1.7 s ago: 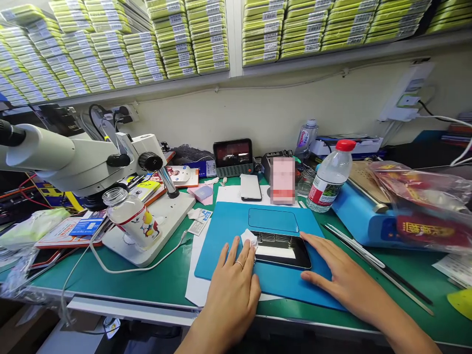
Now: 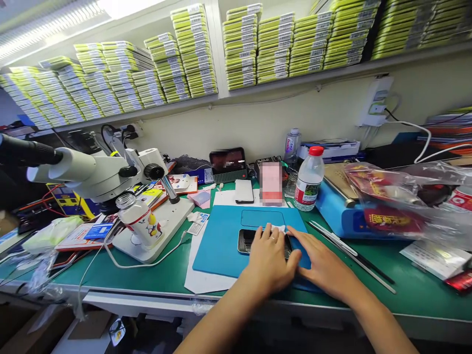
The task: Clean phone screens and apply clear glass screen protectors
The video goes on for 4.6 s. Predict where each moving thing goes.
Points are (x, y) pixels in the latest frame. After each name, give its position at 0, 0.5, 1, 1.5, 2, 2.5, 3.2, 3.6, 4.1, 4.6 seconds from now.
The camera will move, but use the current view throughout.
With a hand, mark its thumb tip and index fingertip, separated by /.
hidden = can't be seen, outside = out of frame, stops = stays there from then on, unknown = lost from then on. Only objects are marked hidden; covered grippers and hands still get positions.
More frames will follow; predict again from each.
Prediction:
white cleaning wipe: (279, 229) (257, 234) (240, 239) (284, 233) (243, 229) (257, 235) (245, 228) (276, 237) (261, 235) (240, 237)
left hand: (301, 249)/(284, 229) (275, 263)/(262, 239) (249, 270)/(244, 242) (305, 266)/(291, 234) (247, 251)/(246, 233) (271, 261)/(261, 238) (255, 248)/(250, 231) (298, 274)/(279, 243) (285, 263)/(266, 236) (259, 264)/(245, 239)
right hand: (290, 259)/(283, 228) (284, 258)/(284, 227) (286, 254)/(285, 224) (287, 254)/(292, 219) (288, 253)/(288, 220) (285, 256)/(286, 222) (283, 255)/(284, 226) (284, 264)/(283, 228) stops

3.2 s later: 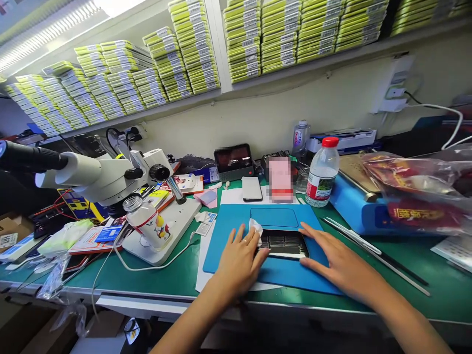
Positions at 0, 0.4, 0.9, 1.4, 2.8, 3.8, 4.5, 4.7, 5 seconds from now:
white cleaning wipe: (255, 228) (290, 237) (273, 235) (251, 237) (247, 237) (228, 239) (228, 239) (228, 239) hidden
clear glass screen protector: (274, 217) (274, 217) (274, 217) (274, 217) (274, 217) (271, 219) (279, 201) (276, 202) (276, 216)
left hand: (268, 249)/(261, 232) (319, 278)/(294, 243) (302, 266)/(279, 236) (274, 266)/(256, 240) (259, 263)/(255, 238) (240, 252)/(241, 231) (288, 242)/(277, 216) (283, 239)/(271, 217) (261, 252)/(264, 227)
right hand: (299, 257)/(297, 225) (300, 266)/(297, 228) (300, 269)/(296, 226) (300, 269)/(297, 227) (308, 244)/(298, 226) (275, 228)/(262, 206) (283, 206)/(276, 187) (276, 210)/(271, 190) (307, 231)/(294, 191)

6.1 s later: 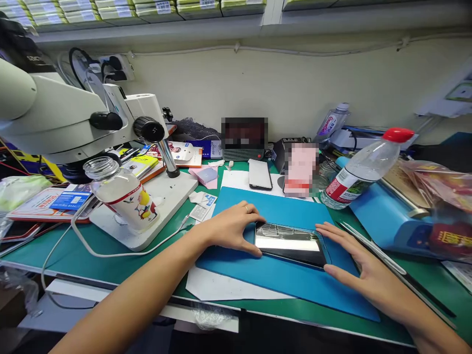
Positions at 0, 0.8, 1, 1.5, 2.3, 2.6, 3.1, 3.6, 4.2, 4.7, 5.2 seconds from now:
right hand: (323, 261)/(314, 228) (320, 266)/(310, 231) (320, 267)/(310, 231) (320, 267)/(310, 231) (320, 267)/(310, 230) (320, 268)/(311, 230) (320, 268)/(310, 231) (322, 276)/(311, 236) (321, 274)/(313, 235) stops

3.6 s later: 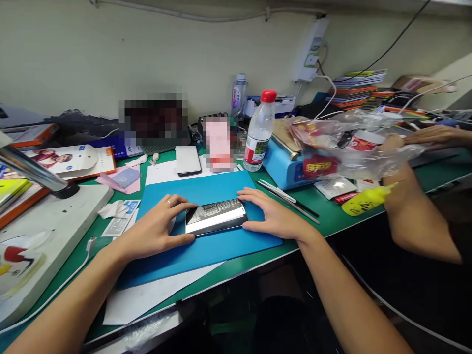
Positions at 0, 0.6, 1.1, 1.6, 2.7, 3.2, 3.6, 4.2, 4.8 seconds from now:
clear glass screen protector: (216, 216) (214, 219) (204, 218) (209, 222) (222, 229) (182, 237) (197, 232) (231, 240) (242, 235)
left hand: (196, 235)/(201, 205) (198, 235)/(202, 205) (197, 234)/(201, 204) (197, 234)/(202, 204) (195, 237)/(196, 208) (193, 235)/(193, 209) (193, 237)/(193, 206) (197, 236)/(198, 201) (189, 229)/(193, 199)
right hand: (244, 228)/(236, 199) (243, 227)/(237, 197) (243, 224)/(237, 196) (243, 225)/(237, 194) (244, 214)/(240, 193) (211, 209)/(208, 216) (191, 218)/(195, 231) (243, 214)/(244, 230) (259, 209)/(248, 214)

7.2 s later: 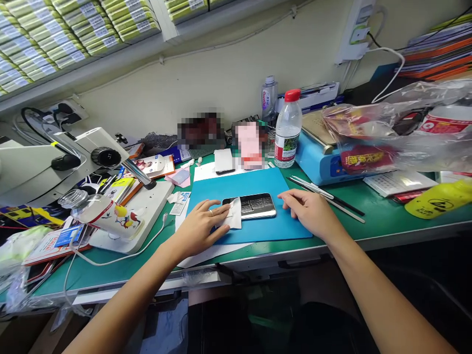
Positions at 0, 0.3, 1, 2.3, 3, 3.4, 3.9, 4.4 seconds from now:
white cleaning wipe: (233, 213) (252, 217) (237, 218) (233, 218) (249, 212) (253, 204) stops
left hand: (229, 227)/(235, 216) (244, 228)/(252, 221) (227, 229)/(237, 217) (231, 232)/(231, 214) (248, 221)/(246, 206) (248, 211)/(248, 204) (246, 216)/(246, 206) (245, 215)/(246, 204)

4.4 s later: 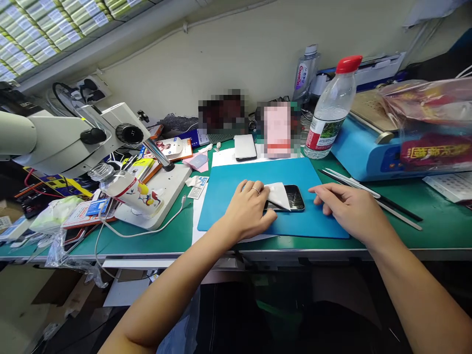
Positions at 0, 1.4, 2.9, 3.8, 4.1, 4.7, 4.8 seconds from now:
white cleaning wipe: (277, 195) (250, 204) (292, 207) (246, 196) (241, 194) (287, 197) (297, 196)
left hand: (270, 207)/(270, 195) (242, 213)/(250, 200) (288, 227)/(299, 207) (242, 207)/(252, 194) (237, 207)/(243, 198) (285, 221)/(291, 200) (294, 218)/(300, 197)
right hand: (313, 184)/(309, 196) (316, 187)/(308, 196) (315, 187)/(309, 196) (312, 186)/(307, 194) (310, 182)/(307, 194) (295, 209)/(293, 180) (296, 210)/(291, 182)

